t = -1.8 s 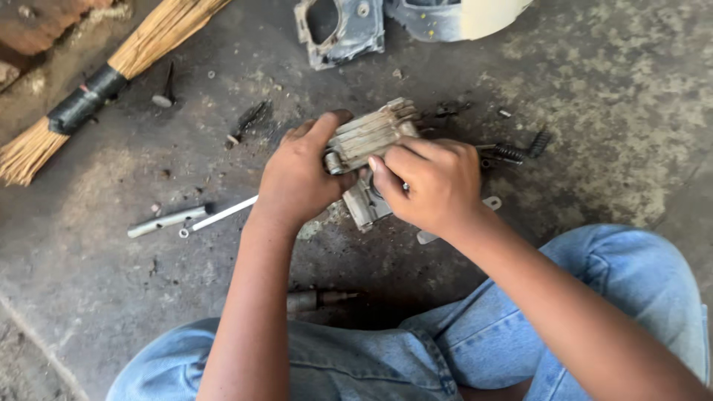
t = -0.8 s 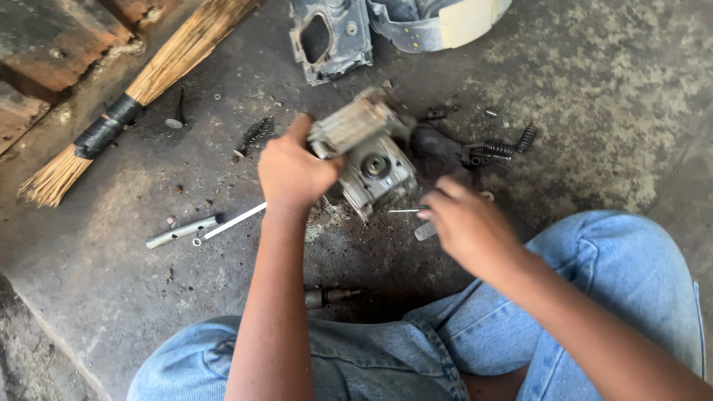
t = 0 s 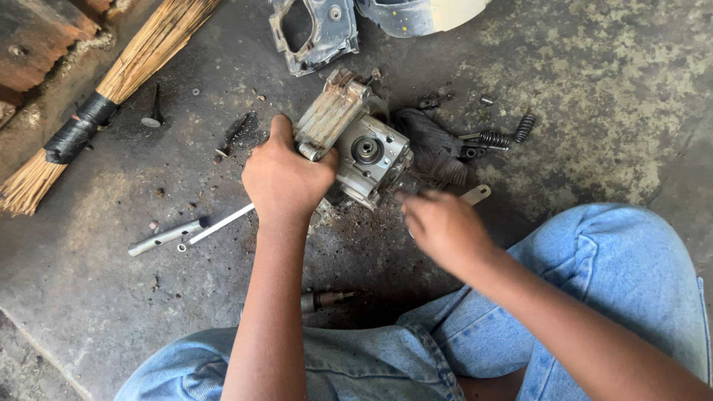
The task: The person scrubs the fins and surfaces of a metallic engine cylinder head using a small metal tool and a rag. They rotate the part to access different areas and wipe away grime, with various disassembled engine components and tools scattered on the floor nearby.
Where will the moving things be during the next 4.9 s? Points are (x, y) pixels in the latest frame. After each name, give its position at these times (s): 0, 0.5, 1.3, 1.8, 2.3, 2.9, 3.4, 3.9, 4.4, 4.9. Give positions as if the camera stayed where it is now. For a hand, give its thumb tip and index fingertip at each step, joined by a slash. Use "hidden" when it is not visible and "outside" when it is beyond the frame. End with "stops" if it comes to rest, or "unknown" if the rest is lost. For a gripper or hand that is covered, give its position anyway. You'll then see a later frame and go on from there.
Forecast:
small green-handled screwdriver: (403, 197) (400, 199) (421, 196) (418, 183) (418, 185) (416, 189) (427, 167) (459, 173) (475, 190) (494, 212)
dark grey rag: (431, 148) (431, 148) (431, 148) (431, 148) (431, 148) (431, 148) (431, 148) (431, 148) (431, 148) (410, 166)
right hand: (412, 211)/(404, 199) (411, 214)/(399, 203) (413, 199)/(411, 187) (411, 199)/(406, 193) (407, 200)/(402, 196) (412, 197)/(407, 190) (422, 174)/(420, 170) (450, 186)/(464, 170) (438, 185)/(454, 179) (392, 196)/(387, 182)

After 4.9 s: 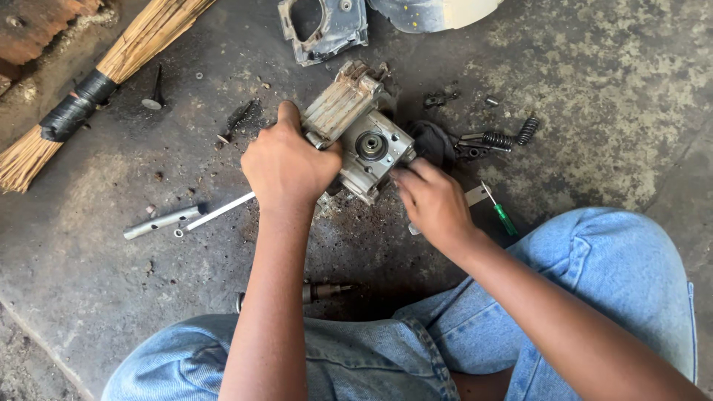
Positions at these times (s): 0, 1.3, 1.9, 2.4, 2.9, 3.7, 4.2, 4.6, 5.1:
metal engine cylinder head: (356, 131) (353, 127) (348, 119) (344, 119) (320, 113) (333, 126) stops
dark grey rag: (427, 146) (408, 158) (409, 159) (430, 157) (431, 136) (436, 123) (420, 153) (431, 135) (428, 139)
left hand: (331, 145)/(294, 125) (322, 141)/(293, 126) (313, 135)/(284, 123) (310, 137)/(281, 128) (279, 124)/(256, 105) (290, 134)/(275, 117) stops
right hand: (397, 186)/(392, 172) (407, 189)/(395, 178) (403, 200)/(396, 192) (448, 146)/(453, 142) (447, 156)/(447, 137) (442, 135)/(437, 137) (422, 175)/(422, 149) (405, 181)/(407, 178) (393, 177)/(400, 165)

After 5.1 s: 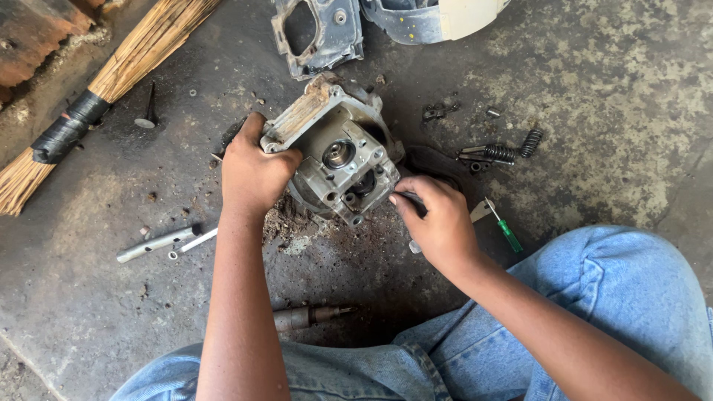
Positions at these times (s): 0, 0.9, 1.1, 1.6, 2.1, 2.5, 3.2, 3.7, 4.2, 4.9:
metal engine cylinder head: (333, 148) (338, 150) (337, 149) (339, 145) (352, 148) (353, 147) (348, 143) (349, 143) (352, 144) (349, 149)
dark grey rag: (421, 183) (418, 181) (422, 179) (416, 182) (418, 187) (419, 192) (419, 189) (420, 189) (418, 197) (422, 199)
left hand: (290, 156)/(270, 144) (295, 157)/(273, 144) (296, 158)/(275, 146) (298, 157)/(278, 144) (317, 158)/(293, 139) (317, 159)/(290, 139) stops
right hand: (393, 200)/(400, 187) (401, 189)/(410, 182) (396, 199)/(406, 184) (403, 185)/(410, 174) (413, 192)/(418, 187) (409, 198)/(419, 187) (415, 175)/(428, 174) (407, 188)/(414, 179) (417, 177)/(421, 173) (408, 196)/(411, 189)

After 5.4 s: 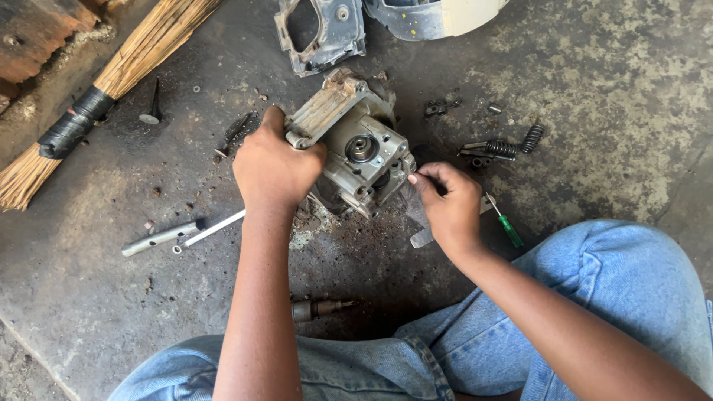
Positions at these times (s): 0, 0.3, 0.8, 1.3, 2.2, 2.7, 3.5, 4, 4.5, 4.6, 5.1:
metal engine cylinder head: (350, 141) (347, 141) (346, 140) (347, 141) (346, 140) (348, 140) (344, 139) (335, 141) stops
dark grey rag: (418, 194) (419, 188) (419, 187) (417, 188) (417, 187) (421, 185) (420, 182) (451, 177) (437, 183) (434, 183) (433, 187)
left hand: (313, 153)/(286, 139) (312, 150)/(284, 139) (309, 151)/(284, 140) (310, 153)/(282, 140) (310, 151)/(283, 141) (309, 149)/(286, 138) (306, 149)/(280, 139) (295, 146)/(273, 138) (292, 148)/(276, 131) stops
right hand: (412, 179)/(418, 176) (407, 188)/(415, 177) (412, 180)/(416, 173) (405, 187)/(414, 176) (407, 180)/(414, 172) (412, 179)/(417, 171) (412, 177)/(414, 170) (485, 139)/(480, 124) (452, 148)/(447, 151) (448, 149)/(447, 158) (441, 159)/(433, 165)

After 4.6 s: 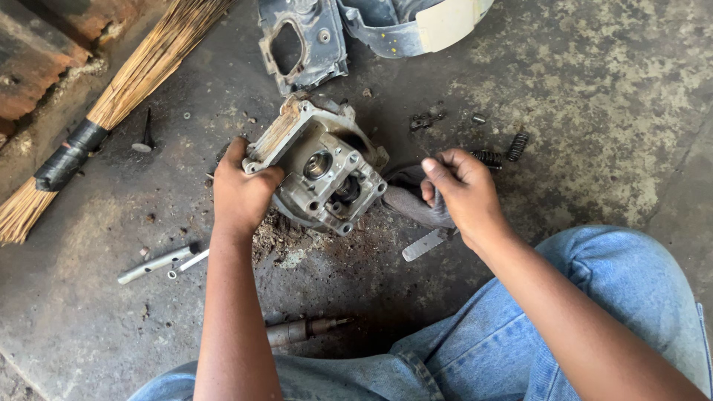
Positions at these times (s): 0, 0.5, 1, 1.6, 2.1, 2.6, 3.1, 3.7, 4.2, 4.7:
metal engine cylinder head: (315, 164) (315, 163) (318, 163) (318, 161) (317, 163) (310, 157) (324, 164) (335, 161) stops
dark grey rag: (416, 197) (417, 201) (417, 201) (414, 206) (399, 205) (424, 185) (396, 210) (399, 217) (390, 214) (400, 216)
left hand: (274, 171)/(259, 146) (274, 171)/(259, 152) (275, 171)/(260, 157) (274, 170)/(258, 158) (275, 171)/(260, 159) (268, 169)/(257, 153) (285, 173)/(264, 162) (295, 175)/(272, 164) (296, 173)/(273, 160) (293, 169)/(268, 154)
right hand: (428, 164)/(427, 173) (422, 174)/(415, 179) (440, 167)/(440, 166) (430, 183)/(426, 174) (388, 199)/(388, 190) (395, 207)/(382, 171) (391, 204)/(393, 197) (397, 195)/(407, 187) (396, 201)/(401, 196) (397, 193)/(406, 192)

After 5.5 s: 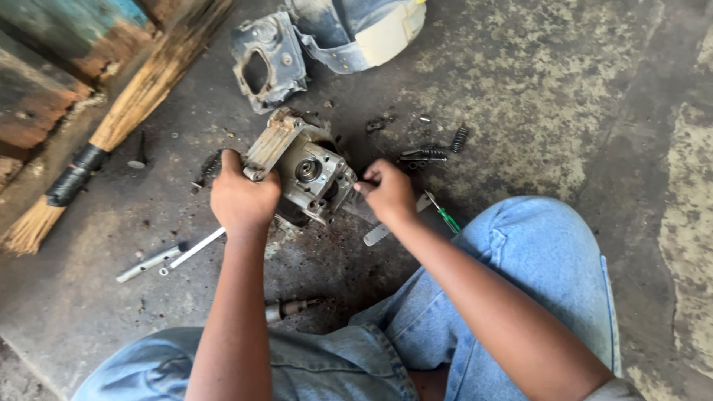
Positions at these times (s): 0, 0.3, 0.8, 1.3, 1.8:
small green-handled screwdriver: (441, 211) (441, 211) (417, 194) (390, 175) (391, 187)
left hand: (269, 172)/(244, 168) (261, 164)/(241, 160) (247, 164)/(226, 156) (250, 173)/(240, 167) (263, 169)/(250, 156)
right hand: (355, 185)/(368, 178) (358, 175)/(359, 177) (465, 225)/(466, 220) (387, 179)/(398, 173) (386, 192)/(396, 189)

